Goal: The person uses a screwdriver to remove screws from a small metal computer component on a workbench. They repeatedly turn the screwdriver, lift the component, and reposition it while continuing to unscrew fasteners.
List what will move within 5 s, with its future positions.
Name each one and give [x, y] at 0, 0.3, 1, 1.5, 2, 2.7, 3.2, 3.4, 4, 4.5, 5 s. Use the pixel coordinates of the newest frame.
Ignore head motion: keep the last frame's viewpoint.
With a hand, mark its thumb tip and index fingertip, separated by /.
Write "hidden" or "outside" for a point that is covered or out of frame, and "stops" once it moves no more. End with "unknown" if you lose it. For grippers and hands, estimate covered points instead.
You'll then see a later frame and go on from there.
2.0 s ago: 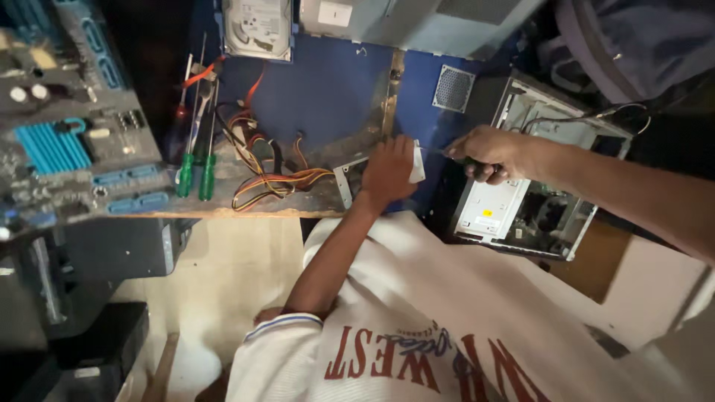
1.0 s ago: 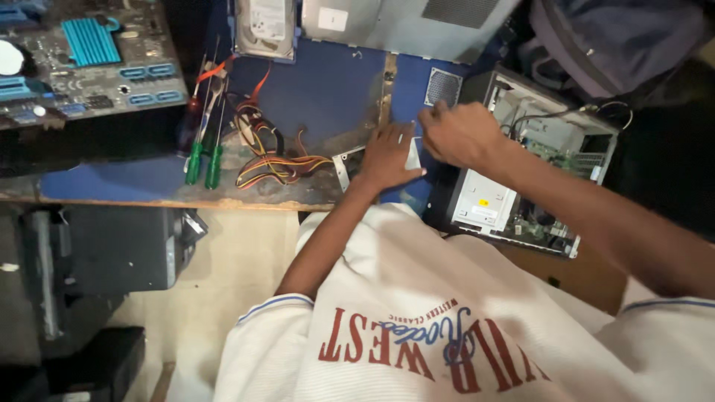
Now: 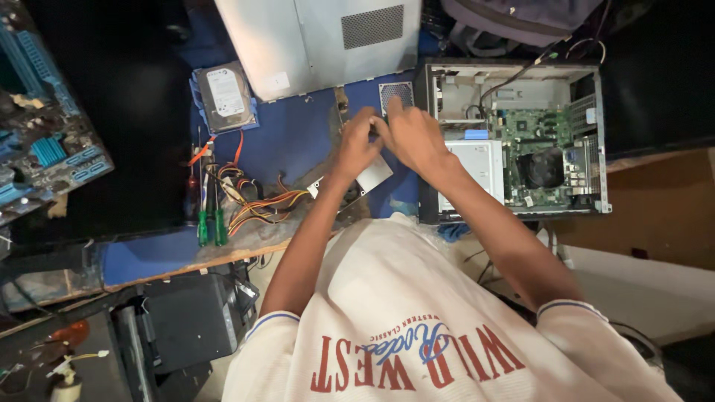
left hand: [382, 135]/[377, 121] [382, 131]/[382, 113] [383, 137]/[381, 129] [383, 133]/[383, 123] [379, 134]/[386, 118] [386, 132]/[384, 112] [378, 133]/[379, 123] [378, 133]/[379, 125] [381, 128]/[379, 115] [379, 119]/[374, 118] [378, 121]/[379, 104]
right hand: [377, 120]/[395, 113] [387, 127]/[389, 111] [384, 138]/[382, 127] [378, 122]/[389, 112] [378, 124]/[394, 110] [386, 128]/[388, 113] [373, 115]/[392, 114] [376, 113]/[391, 111] [385, 123]/[385, 113] [377, 112]/[392, 106] [379, 111]/[383, 99]

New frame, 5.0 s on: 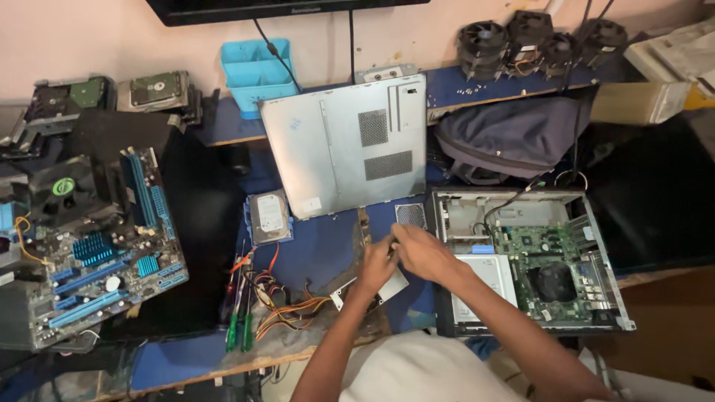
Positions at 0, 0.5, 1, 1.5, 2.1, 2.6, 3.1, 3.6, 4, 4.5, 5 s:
green-handled screwdriver: [393, 246] [394, 248] [395, 261] [398, 264] [412, 267] [413, 263] [423, 259] [413, 253] [413, 256] [416, 255] [420, 252]
left hand: [396, 249]/[396, 235] [388, 303]/[365, 265] [379, 308]/[368, 270] [381, 310]/[368, 269] [381, 311]/[369, 271] [379, 303]/[369, 266] stops
right hand: [396, 245]/[398, 235] [387, 243]/[397, 237] [391, 264]/[397, 250] [394, 262]/[400, 252] [415, 268]/[424, 266] [432, 269]/[423, 256] [417, 255]/[419, 258] [425, 256]/[423, 254] [421, 259]/[428, 259] [427, 255]/[426, 251] [423, 247]/[424, 253]

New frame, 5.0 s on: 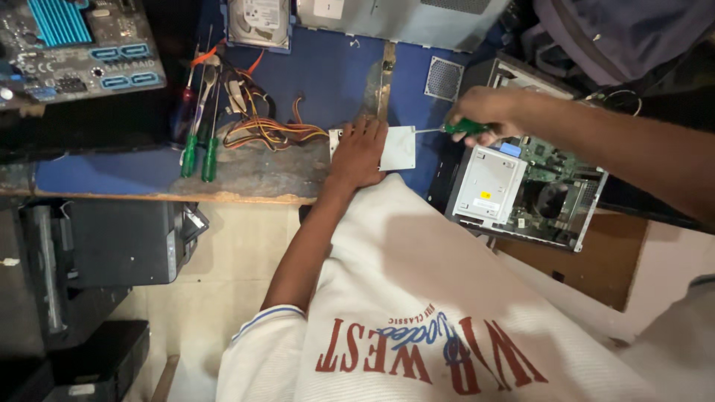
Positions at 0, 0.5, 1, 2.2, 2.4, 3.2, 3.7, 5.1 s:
green-handled screwdriver: [449, 128] [447, 132] [458, 135] [447, 131] [447, 140] [454, 144] [460, 138] [436, 133]
left hand: [379, 169]/[383, 123] [384, 169]/[387, 120] [383, 170]/[386, 121] [386, 177]/[385, 129] [381, 177]/[383, 130] [379, 176]/[382, 128] [380, 175]/[383, 126] [406, 141]/[416, 128]
right hand: [457, 124]/[452, 131] [471, 149]/[450, 132] [464, 127]/[463, 140] [439, 117]/[463, 110] [445, 130]/[458, 114] [450, 145]/[456, 119] [461, 140]/[465, 120] [456, 140]/[465, 123]

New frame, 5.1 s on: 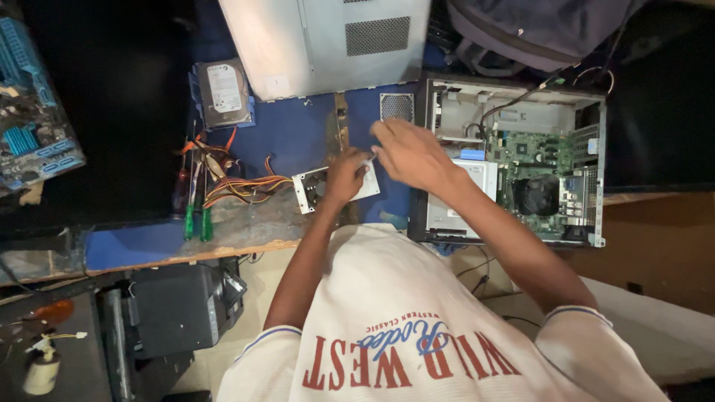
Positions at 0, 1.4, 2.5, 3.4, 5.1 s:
green-handled screwdriver: [377, 153] [374, 146] [404, 137] [445, 184] hidden
left hand: [367, 169]/[371, 155] [365, 157]/[367, 149] [364, 155]/[368, 153] outside unknown
right hand: [376, 153]/[379, 136] [371, 143]/[386, 132] [409, 142]/[411, 121] [442, 175]/[438, 178] [437, 121]/[436, 128]

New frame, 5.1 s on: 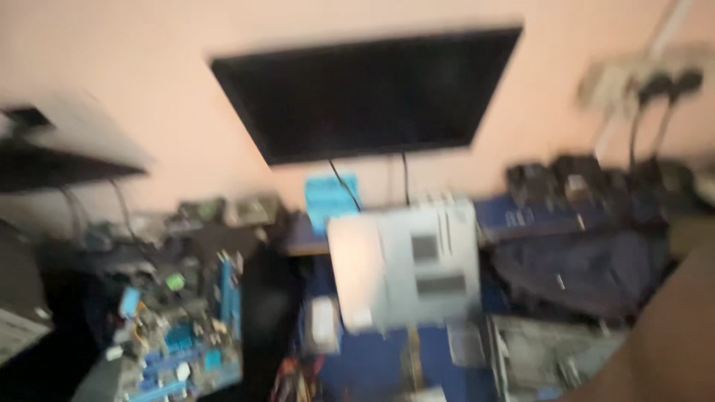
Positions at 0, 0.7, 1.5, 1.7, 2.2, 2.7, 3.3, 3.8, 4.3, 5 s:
silver power supply with cables: [422, 396] [422, 396] [422, 396] [422, 396] outside outside outside outside outside outside
left hand: [514, 325]/[529, 240] outside outside outside outside outside outside outside outside outside
right hand: [515, 375]/[516, 382] outside outside outside outside outside outside outside outside outside

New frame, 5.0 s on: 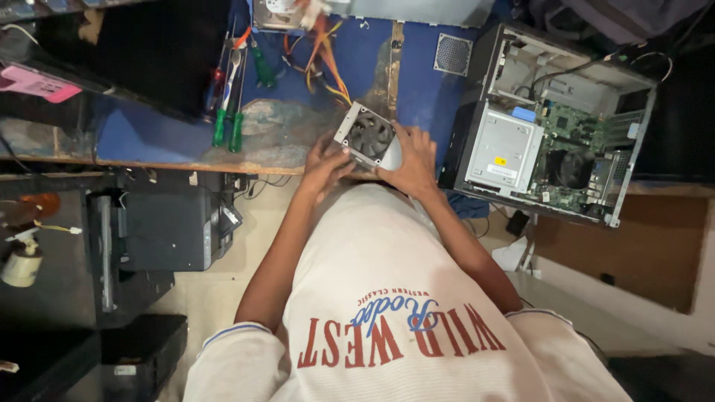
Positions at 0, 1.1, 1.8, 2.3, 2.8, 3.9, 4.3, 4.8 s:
silver power supply with cables: [378, 145] [385, 144] [384, 147] [400, 154] [405, 157] [385, 157] [366, 124] [354, 134]
left hand: [347, 152]/[336, 131] [369, 150]/[338, 149] [367, 154]/[334, 150] [353, 162]/[348, 153] [388, 170]/[377, 139] [387, 171]/[360, 133] [370, 155]/[349, 104] [260, 130]/[227, 113]
right hand: [379, 173]/[396, 124] [385, 175]/[388, 147] [381, 185]/[389, 148] [399, 188]/[430, 150] [411, 177]/[408, 162] [389, 172]/[384, 168] [385, 173]/[381, 168] [387, 178]/[387, 170]

